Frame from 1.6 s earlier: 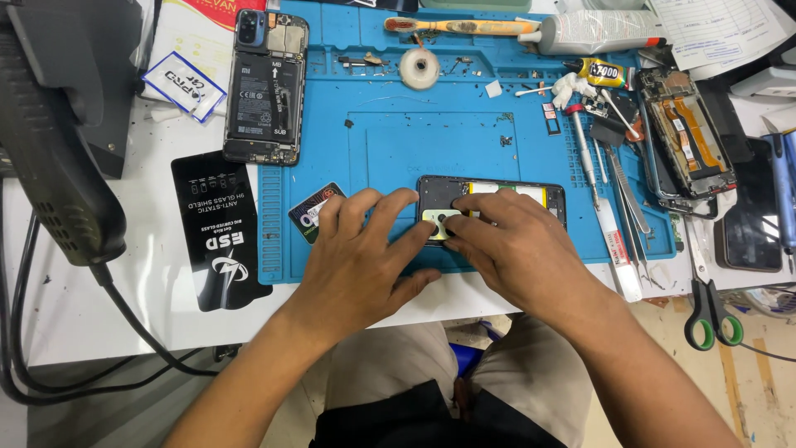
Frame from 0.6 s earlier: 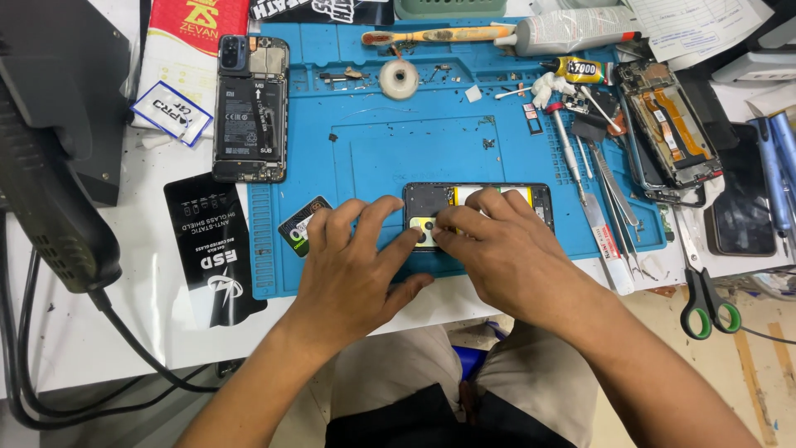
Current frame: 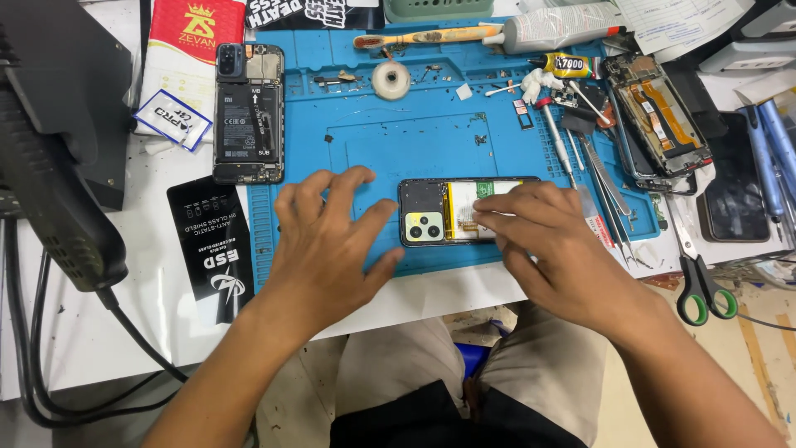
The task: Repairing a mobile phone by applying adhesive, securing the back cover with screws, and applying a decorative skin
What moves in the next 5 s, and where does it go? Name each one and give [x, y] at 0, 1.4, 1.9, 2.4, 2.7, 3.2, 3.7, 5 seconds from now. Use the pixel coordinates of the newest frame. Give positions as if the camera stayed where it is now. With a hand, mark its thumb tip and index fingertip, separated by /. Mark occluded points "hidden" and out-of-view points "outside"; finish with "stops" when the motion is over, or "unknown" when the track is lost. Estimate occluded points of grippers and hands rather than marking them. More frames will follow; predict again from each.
dark phone back cover with DEATH LESS lettering: [311, 11] hidden hidden [432, 14] [561, 151] [601, 255] [602, 318] [586, 322]
right hand: [508, 242]/[472, 220] [601, 324]/[591, 301] [602, 324]/[593, 303] [592, 310]/[585, 283] [599, 291]/[602, 242] [671, 231]/[692, 197] [655, 269]/[634, 270] [674, 290]/[670, 296]

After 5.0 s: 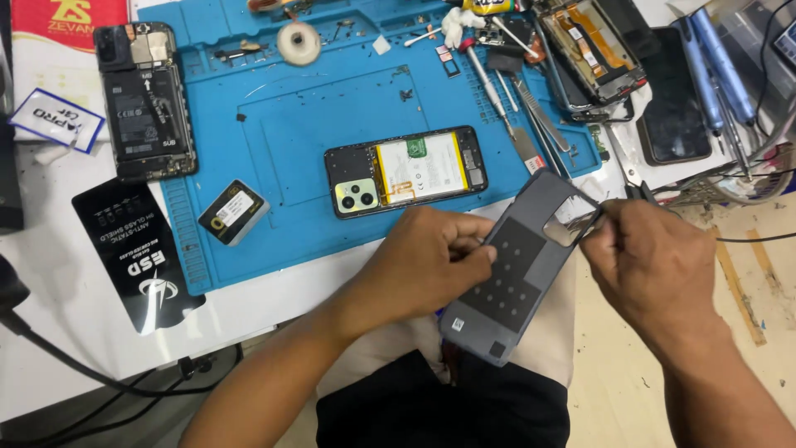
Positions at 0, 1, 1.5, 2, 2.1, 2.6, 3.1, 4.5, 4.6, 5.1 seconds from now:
dark phone back cover with DEATH LESS lettering: [520, 268] [504, 278] [500, 298] [511, 301] [511, 302] [511, 310] [503, 322] [479, 351] [472, 343] [472, 347]
blue pen-shaped electric rotary tool: [703, 77] [703, 77] [703, 77] [703, 77] [703, 77] [703, 77] [703, 77] [709, 64] [721, 61] outside
left hand: [491, 255]/[510, 240] [472, 268]/[496, 268] [475, 295]/[491, 306] [489, 305]/[501, 306] [489, 306]/[507, 308] [481, 306]/[495, 312] [469, 314]/[439, 335] [506, 292]/[519, 291] [497, 284]/[509, 269] [495, 283]/[505, 263]
right hand: [615, 221]/[612, 229] [591, 275]/[594, 255] [594, 245]/[593, 265] [593, 242]/[589, 236] [598, 243]/[589, 237] [607, 249]/[597, 246] [624, 244]/[604, 268] [712, 90]/[721, 95] [728, 87]/[726, 100] outside/[770, 166]

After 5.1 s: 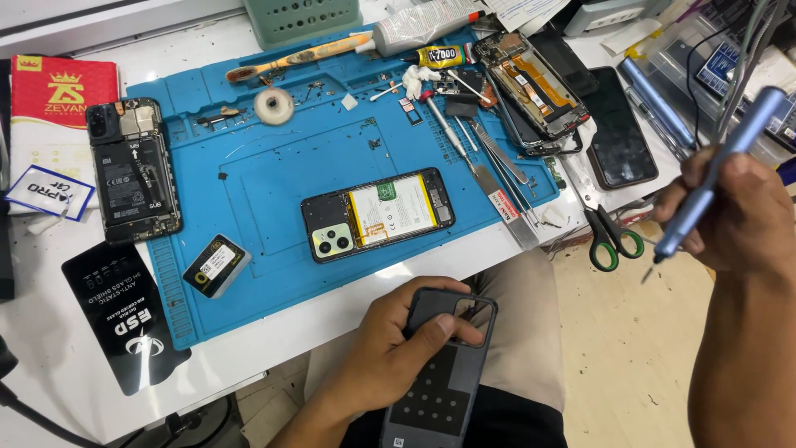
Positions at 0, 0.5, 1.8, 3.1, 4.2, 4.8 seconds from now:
dark phone back cover with DEATH LESS lettering: [438, 380] [444, 389] [403, 368] [386, 388] [387, 382] [392, 378]
blue pen-shaped electric rotary tool: [719, 174] [703, 264] [537, 247] [540, 259] stops
left hand: [453, 316]/[465, 294] [459, 324]/[468, 308] [412, 307]/[430, 281] [402, 314]/[427, 291] [398, 309]/[421, 288] [400, 307]/[422, 284]
right hand: [727, 163]/[693, 186] [759, 222]/[680, 247] [582, 208]/[564, 207] [545, 264]/[552, 244] stops

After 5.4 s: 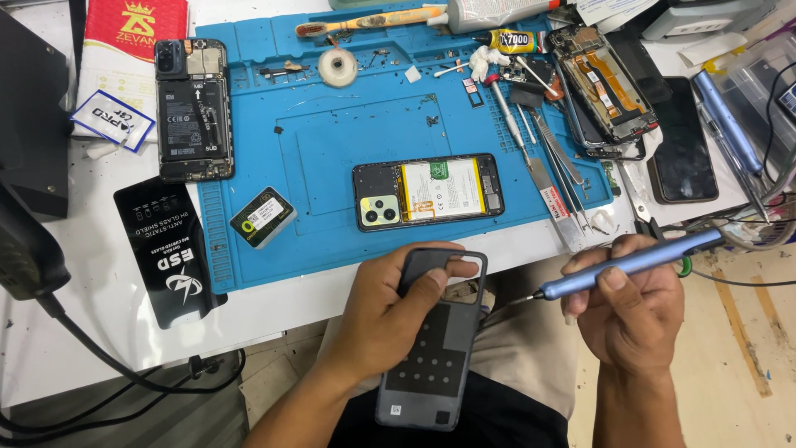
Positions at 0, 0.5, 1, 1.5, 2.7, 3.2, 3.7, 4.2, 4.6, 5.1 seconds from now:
dark phone back cover with DEATH LESS lettering: [433, 339] [445, 348] [427, 371] [435, 271] [453, 303] [446, 297] [441, 290] [441, 288] [433, 282] [415, 264]
blue pen-shaped electric rotary tool: [629, 265] [636, 263] [556, 264] [559, 273] [636, 246] [630, 249] [626, 249] [621, 256] [620, 258] [618, 270]
left hand: [447, 275]/[466, 255] [452, 286]/[477, 275] [482, 323]/[479, 338] [406, 335]/[426, 320] [471, 325]/[484, 310] [468, 314]/[485, 301] [461, 311]/[456, 301] [460, 309]/[452, 302] [454, 302]/[450, 295] [440, 283]/[434, 269]
right hand: [610, 273]/[617, 257] [614, 267]/[627, 257] [526, 292]/[514, 280] [531, 270]/[534, 268] [592, 259]/[604, 239] [586, 266]/[595, 247] [583, 267]/[592, 245] [582, 270]/[591, 250] [581, 273]/[589, 253] [579, 288]/[589, 269]

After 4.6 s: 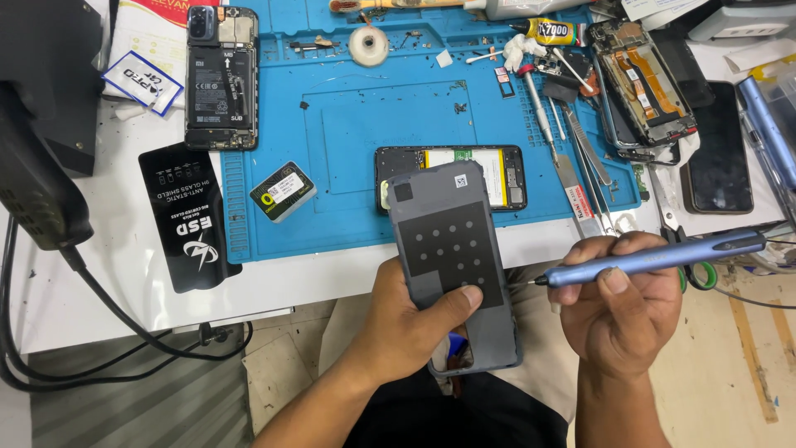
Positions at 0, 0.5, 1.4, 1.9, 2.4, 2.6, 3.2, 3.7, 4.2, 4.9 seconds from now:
dark phone back cover with DEATH LESS lettering: [454, 268] [437, 248] [429, 245] [425, 244] [418, 236] [419, 236] [412, 225] [417, 236] [421, 247] [409, 250]
blue pen-shaped electric rotary tool: [652, 260] [647, 272] [643, 277] [637, 278] [642, 280] [638, 280] [635, 292] [629, 305] [665, 295] [792, 162]
left hand: [474, 289]/[470, 283] [461, 269]/[456, 255] [456, 266]/[452, 255] [449, 262]/[446, 250] [444, 255]/[439, 236] [444, 254]/[440, 237] [437, 244]/[438, 231] [434, 249]/[440, 255] [437, 262]/[435, 272] [426, 265]/[415, 291]
right hand: [607, 272]/[619, 252] [603, 288]/[615, 269] [602, 292]/[618, 274] [600, 294]/[615, 275] [600, 295]/[617, 276] [597, 295]/[615, 275] [607, 306]/[617, 282] [631, 295]/[603, 280] [641, 273]/[601, 294] [774, 183]/[777, 179]

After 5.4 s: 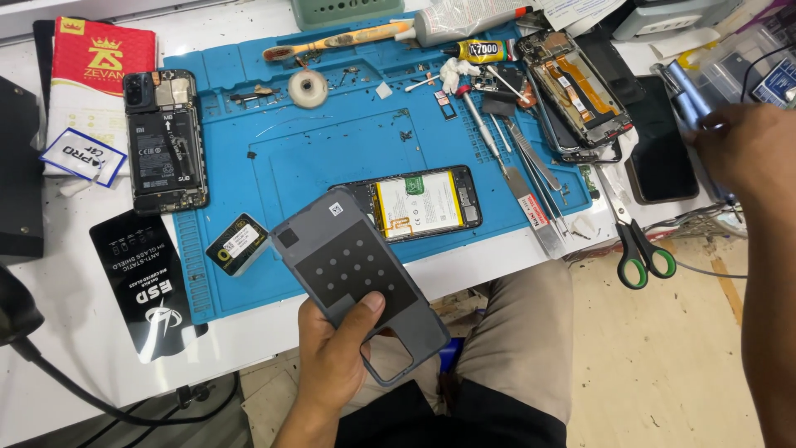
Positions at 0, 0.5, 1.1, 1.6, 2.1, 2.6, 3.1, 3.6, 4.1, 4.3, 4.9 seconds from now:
dark phone back cover with DEATH LESS lettering: [359, 286] [364, 284] [364, 287] [445, 326] [489, 384] [443, 235] [398, 207] stops
blue pen-shaped electric rotary tool: [703, 122] [702, 122] [691, 112] [661, 113] [661, 113] [661, 113] hidden hidden hidden hidden hidden
left hand: [377, 295]/[376, 302] [380, 293]/[381, 294] [379, 300]/[388, 290] [436, 345]/[433, 346] [463, 393]/[457, 395] [370, 307]/[318, 250] [356, 292]/[328, 250] [357, 292]/[332, 250] [359, 292]/[333, 248] [362, 292]/[335, 247] [360, 274]/[339, 246]
right hand: [686, 133]/[707, 128] [695, 127]/[700, 122] [686, 106]/[683, 99] [672, 127]/[656, 120] [541, 409]/[485, 348] [482, 288]/[437, 220] [443, 240]/[392, 189] [440, 241]/[392, 194] [440, 242]/[394, 195] [442, 242]/[395, 195] [439, 241]/[397, 204]

